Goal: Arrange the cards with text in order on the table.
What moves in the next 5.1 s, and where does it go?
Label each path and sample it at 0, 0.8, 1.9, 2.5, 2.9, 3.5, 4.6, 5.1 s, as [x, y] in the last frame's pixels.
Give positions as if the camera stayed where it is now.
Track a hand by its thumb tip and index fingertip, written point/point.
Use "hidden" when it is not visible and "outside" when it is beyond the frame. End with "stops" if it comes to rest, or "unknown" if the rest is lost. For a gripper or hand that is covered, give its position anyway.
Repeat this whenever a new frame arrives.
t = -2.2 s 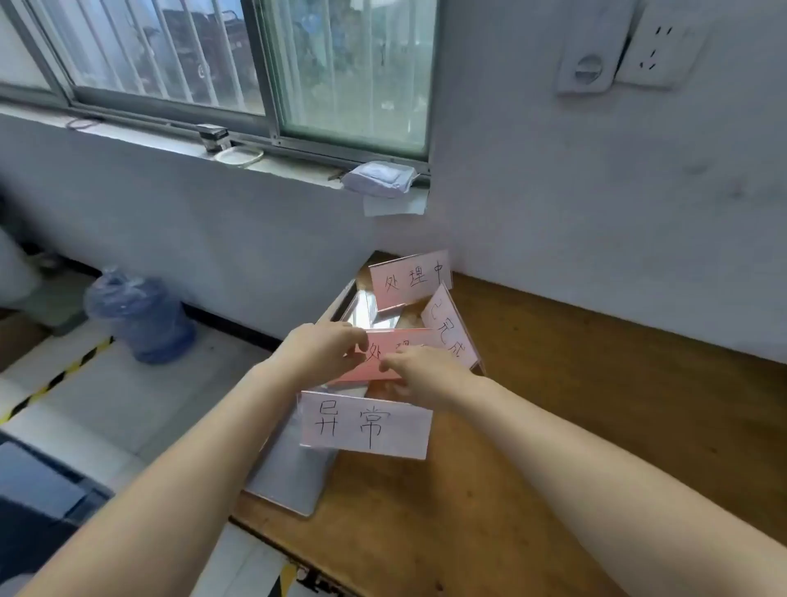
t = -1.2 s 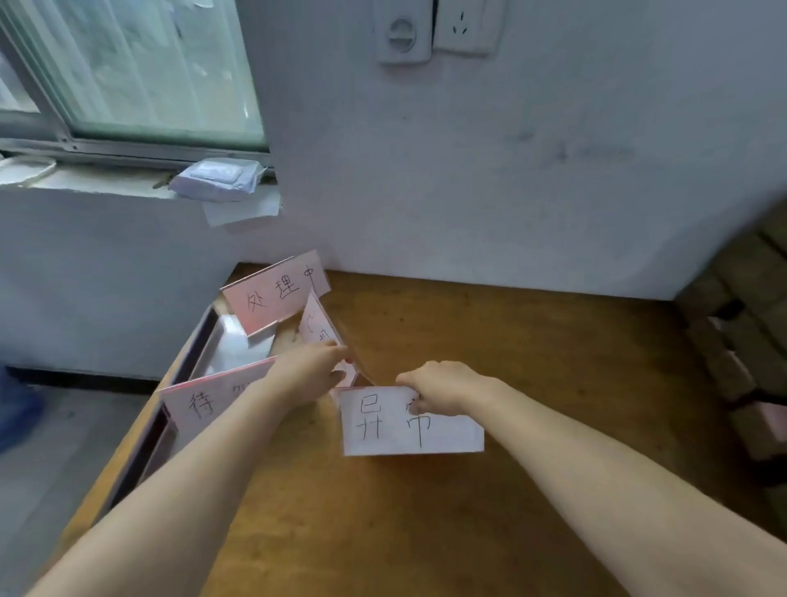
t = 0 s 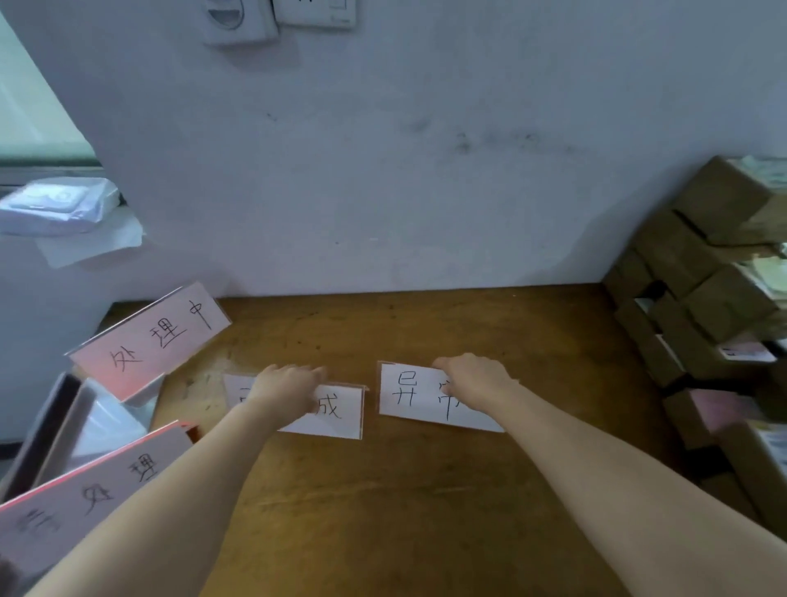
card sign reading 异常: [443, 396] [564, 326] [559, 306] [571, 301] [564, 301] stops
card sign reading 已完成: [295, 407] [416, 320] [423, 313] [430, 310] [450, 305] stops
card sign reading 待处理: [92, 499] [92, 499] [92, 499] [92, 499] [92, 499] [92, 499] [91, 488] [264, 346]
card sign reading 处理中: [149, 340] [149, 340] [149, 340] [149, 340] [149, 340] [149, 340] [174, 338] [185, 341]
left hand: [317, 400]/[325, 375] [445, 305]/[444, 290] [463, 291]/[462, 278] [474, 278]/[468, 264] [418, 291]/[406, 293] [116, 403]/[124, 397] [43, 390]/[54, 388] [142, 333]/[154, 295]
right hand: [446, 383]/[436, 370] [569, 309]/[556, 299] [573, 287]/[553, 278] [565, 280]/[553, 265] [495, 287]/[488, 275] [220, 380]/[221, 356] [97, 460]/[90, 451] [259, 337]/[253, 329]

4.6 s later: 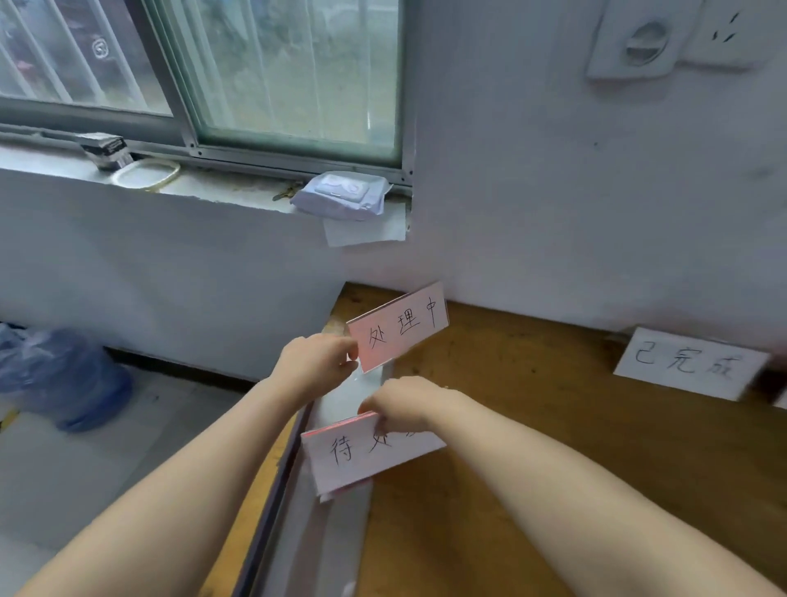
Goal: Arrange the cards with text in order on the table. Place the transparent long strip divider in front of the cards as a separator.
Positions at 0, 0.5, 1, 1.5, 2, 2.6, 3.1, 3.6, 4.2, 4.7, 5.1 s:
card sign reading 待处理: [374, 448] [508, 361] [528, 343] [529, 337] stops
card sign reading 处理中: [398, 326] [397, 331] [401, 337] [390, 318] [390, 315] [399, 308] stops
clear divider with black strip: [322, 511] [322, 511] [322, 511] [322, 511] [322, 511] [322, 511] [322, 511] [322, 511] [322, 511] [322, 511] [351, 476]
left hand: [355, 353]/[355, 352] [405, 319]/[415, 288] [421, 303]/[427, 286] [428, 291]/[444, 282] [436, 294]/[452, 282] [454, 298]/[465, 279] [453, 320]/[463, 298] [441, 363]/[456, 342] [322, 410]/[325, 386] [284, 474]/[281, 425] [268, 472]/[280, 462]
right hand: [380, 424]/[365, 413] [506, 349]/[493, 339] [527, 327]/[520, 309] [529, 321]/[517, 306] [532, 320]/[518, 304] [520, 316]/[516, 295] [512, 329]/[508, 306] [502, 380]/[496, 356] [386, 411]/[379, 380] [344, 450]/[341, 421] [354, 460]/[362, 434]

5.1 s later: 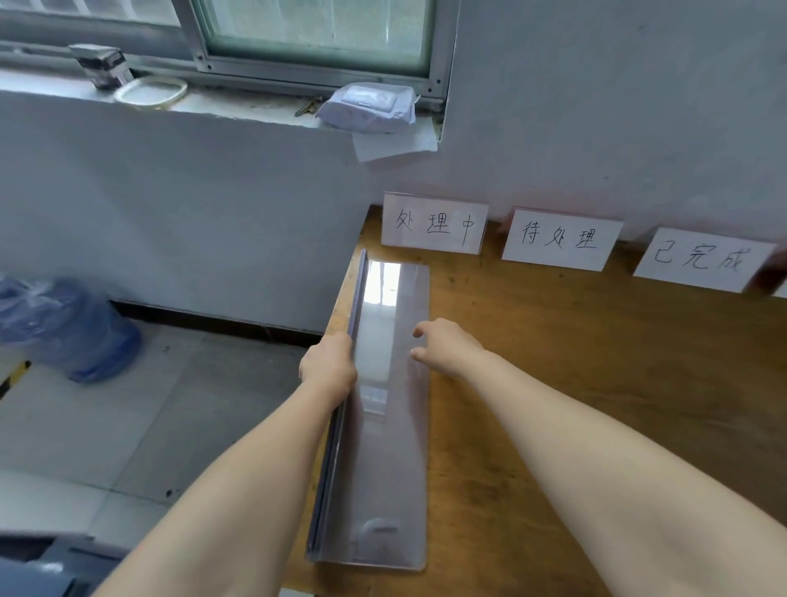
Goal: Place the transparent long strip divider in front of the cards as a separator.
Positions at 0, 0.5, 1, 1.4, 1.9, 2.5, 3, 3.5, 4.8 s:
clear divider with black strip: [379, 396] [379, 394] [429, 395] [438, 386] [507, 358] [577, 397] [657, 436] [659, 447] [705, 464]
clear divider with black strip: hidden hidden [367, 406] [371, 402] [389, 378] [525, 400] [593, 423] [580, 436] [563, 443]
left hand: [332, 363]/[341, 355] [330, 350]/[335, 343] [334, 385]/[335, 352] [331, 370]/[340, 374] [346, 334]/[355, 330] [489, 353]/[486, 347] [561, 377]/[554, 367] [544, 412]/[535, 394] [536, 419]/[543, 379]
right hand: [413, 347]/[413, 329] [407, 372]/[420, 370] [464, 354]/[456, 352] [462, 328]/[459, 332] [551, 307]/[539, 316] [649, 342]/[643, 347] [719, 387]/[724, 397] [728, 393]/[714, 393] [724, 411]/[727, 372]

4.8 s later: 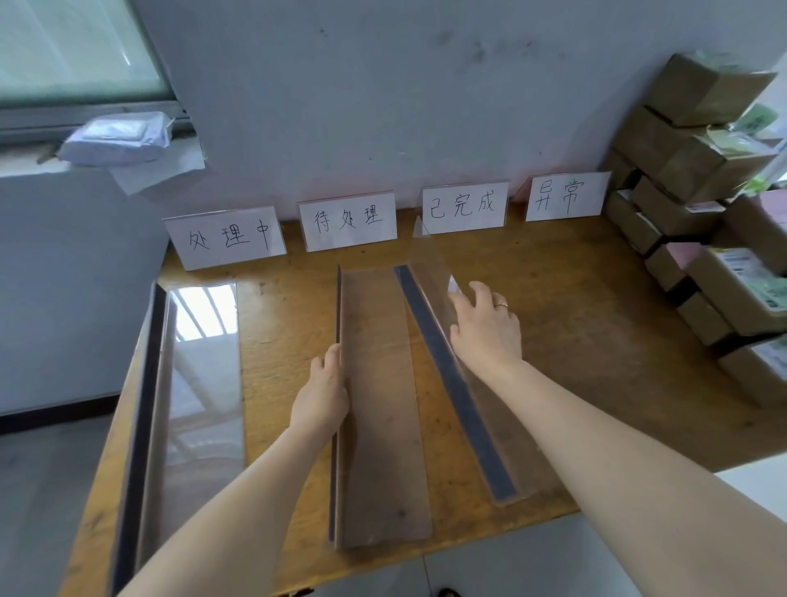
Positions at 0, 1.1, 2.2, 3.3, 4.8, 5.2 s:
clear divider with black strip: [473, 367] [458, 355] [497, 356] [496, 357] [473, 360] [539, 363]
clear divider with black strip: [378, 394] [352, 365] [399, 362] [399, 362] [379, 368] [457, 361]
left hand: [339, 382]/[339, 346] [337, 324]/[340, 320] [437, 339]/[402, 306] [468, 359]/[453, 352] [334, 381]/[335, 355] [408, 362]/[409, 341]
right hand: [457, 322]/[456, 291] [346, 333]/[348, 328] [485, 342]/[513, 320] [517, 331]/[523, 341] [488, 321]/[476, 328] [550, 312]/[538, 315]

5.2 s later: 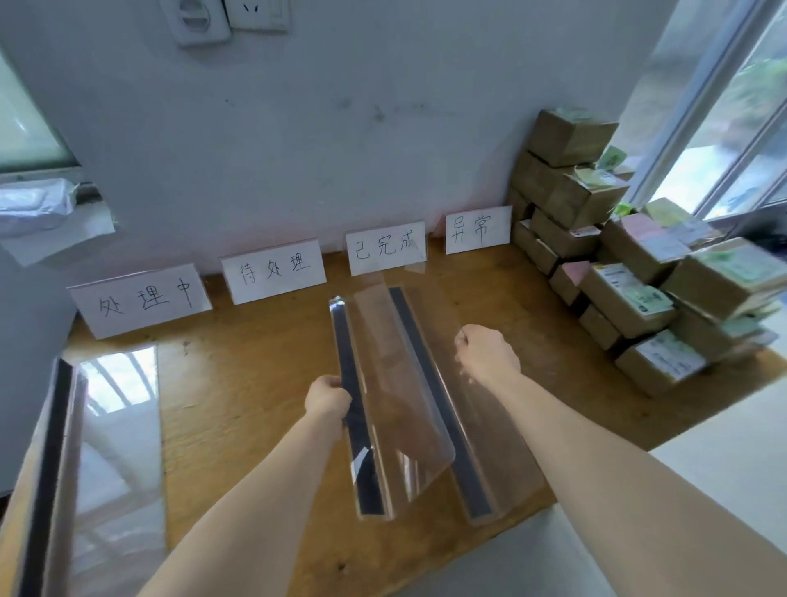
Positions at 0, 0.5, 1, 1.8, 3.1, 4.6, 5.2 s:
clear divider with black strip: [460, 388] [480, 369] [527, 363] [548, 338] [530, 340] stops
clear divider with black strip: [387, 396] [452, 369] [482, 342] [506, 325] [503, 329] [518, 302] [503, 292]
left hand: [341, 404]/[342, 383] [414, 373]/[411, 361] [452, 352]/[450, 342] [481, 331]/[481, 320] [487, 344]/[483, 337] [479, 286]/[474, 283] [466, 286]/[462, 284]
right hand: [464, 339]/[456, 343] [508, 317]/[499, 325] [561, 302]/[555, 305] [595, 266]/[589, 271] [594, 264]/[593, 265] [511, 270]/[515, 274] [496, 264]/[493, 266]

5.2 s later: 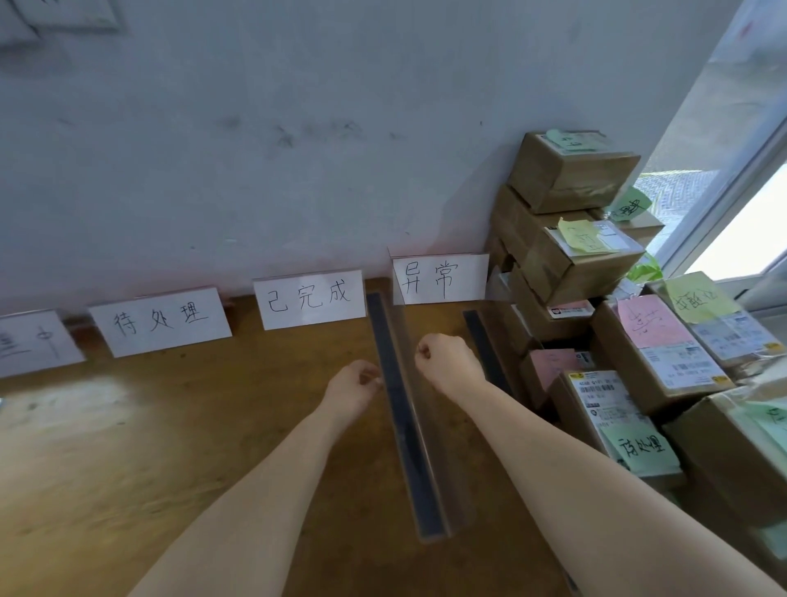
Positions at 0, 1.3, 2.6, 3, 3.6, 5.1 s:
card sign reading 异常: [440, 278] [440, 278] [440, 278] [432, 283] [427, 285] [424, 287]
clear divider with black strip: [518, 412] [518, 412] [518, 412] [518, 412] [518, 412] [500, 412]
clear divider with black strip: [413, 400] [420, 405] [395, 371] [388, 383] stops
left hand: [377, 376]/[378, 369] [416, 348]/[416, 341] [396, 283]/[394, 287] [386, 294]/[382, 299] [388, 293]/[380, 298] [420, 265]/[424, 263]
right hand: [419, 353]/[418, 352] [467, 335]/[467, 330] [443, 263]/[431, 256] [434, 262]/[418, 259] [433, 268]/[417, 259] [488, 263]/[482, 270]

